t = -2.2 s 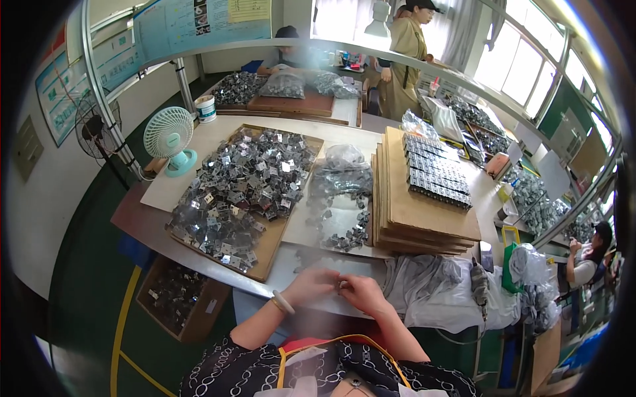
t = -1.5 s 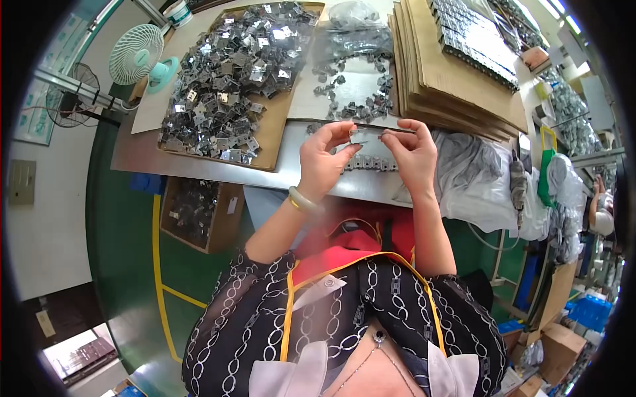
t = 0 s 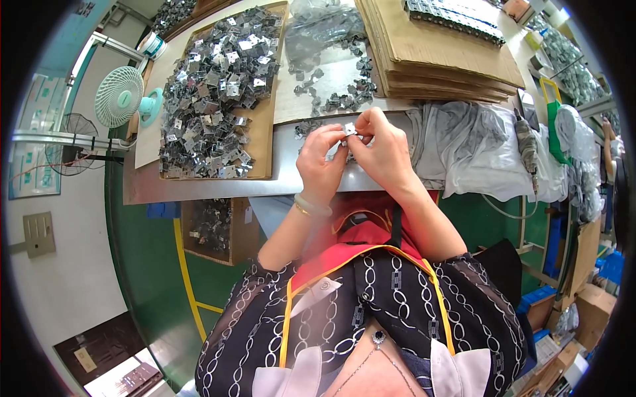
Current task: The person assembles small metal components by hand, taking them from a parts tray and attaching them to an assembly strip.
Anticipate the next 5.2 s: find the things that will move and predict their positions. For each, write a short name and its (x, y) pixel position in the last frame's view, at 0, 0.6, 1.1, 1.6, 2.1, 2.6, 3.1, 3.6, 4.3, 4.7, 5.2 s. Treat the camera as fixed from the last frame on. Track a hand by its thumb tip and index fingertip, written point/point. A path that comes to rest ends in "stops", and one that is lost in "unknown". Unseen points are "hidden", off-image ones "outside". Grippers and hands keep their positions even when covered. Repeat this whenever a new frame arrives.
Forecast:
square metal plate: (350, 130) (354, 169) (354, 188) (310, 171) (330, 164) (322, 165) stops
square metal plate: hidden hidden hidden hidden hidden hidden hidden hidden (224, 116) (283, 114) (329, 137)
small dark metal clip: hidden hidden hidden hidden hidden (319, 147) (322, 138) (333, 147) (351, 148) (356, 135) (359, 130)
left hand: (346, 145)/(343, 134) (347, 182)/(348, 171) (344, 201)/(347, 190) (319, 175)/(310, 165) (335, 174)/(330, 151) (313, 156)/(310, 147) (318, 146)/(318, 136) (329, 154)/(331, 148) (243, 120)/(245, 118) (284, 122)/(278, 112) (321, 140)/(320, 127)
right hand: (354, 133)/(363, 123) (354, 176)/(354, 159) (353, 195)/(353, 177) (401, 155)/(403, 131) (400, 154)/(392, 135) (354, 137)/(355, 124) (325, 138)/(324, 141) (340, 146)/(342, 136) (356, 151)/(360, 137) (361, 135)/(369, 123) (362, 130)/(372, 118)

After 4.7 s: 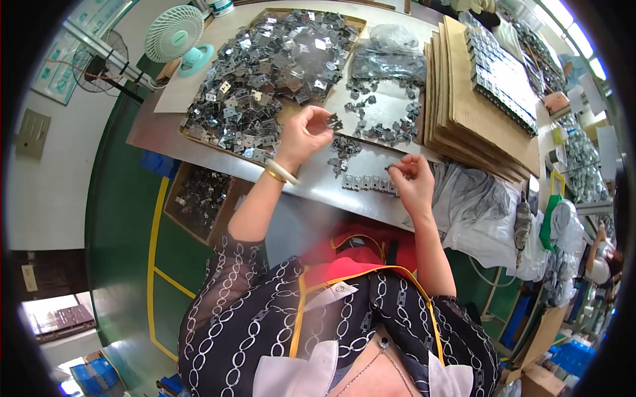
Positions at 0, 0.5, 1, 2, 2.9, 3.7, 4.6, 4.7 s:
square metal plate: (334, 122) (368, 160) (371, 166) (380, 167) (374, 199) (325, 181) (353, 178) (358, 179)
row of assembled metal parts: (373, 184) (373, 184) (373, 184) (373, 184) (373, 184) (373, 184) (386, 184) (390, 185)
left hand: (332, 130)/(330, 119) (361, 160)/(363, 148) (367, 174)/(370, 158) (370, 175)/(374, 165) (365, 206)/(372, 199) (329, 189)/(325, 177) (355, 187)/(356, 171) (359, 189)/(362, 171)
right hand: (393, 169)/(403, 161) (397, 164)/(408, 158) (386, 167)/(398, 163) (382, 171)/(389, 165) (370, 203)/(374, 189) (418, 190)/(426, 175) (408, 200)/(412, 179) (407, 199)/(411, 179)

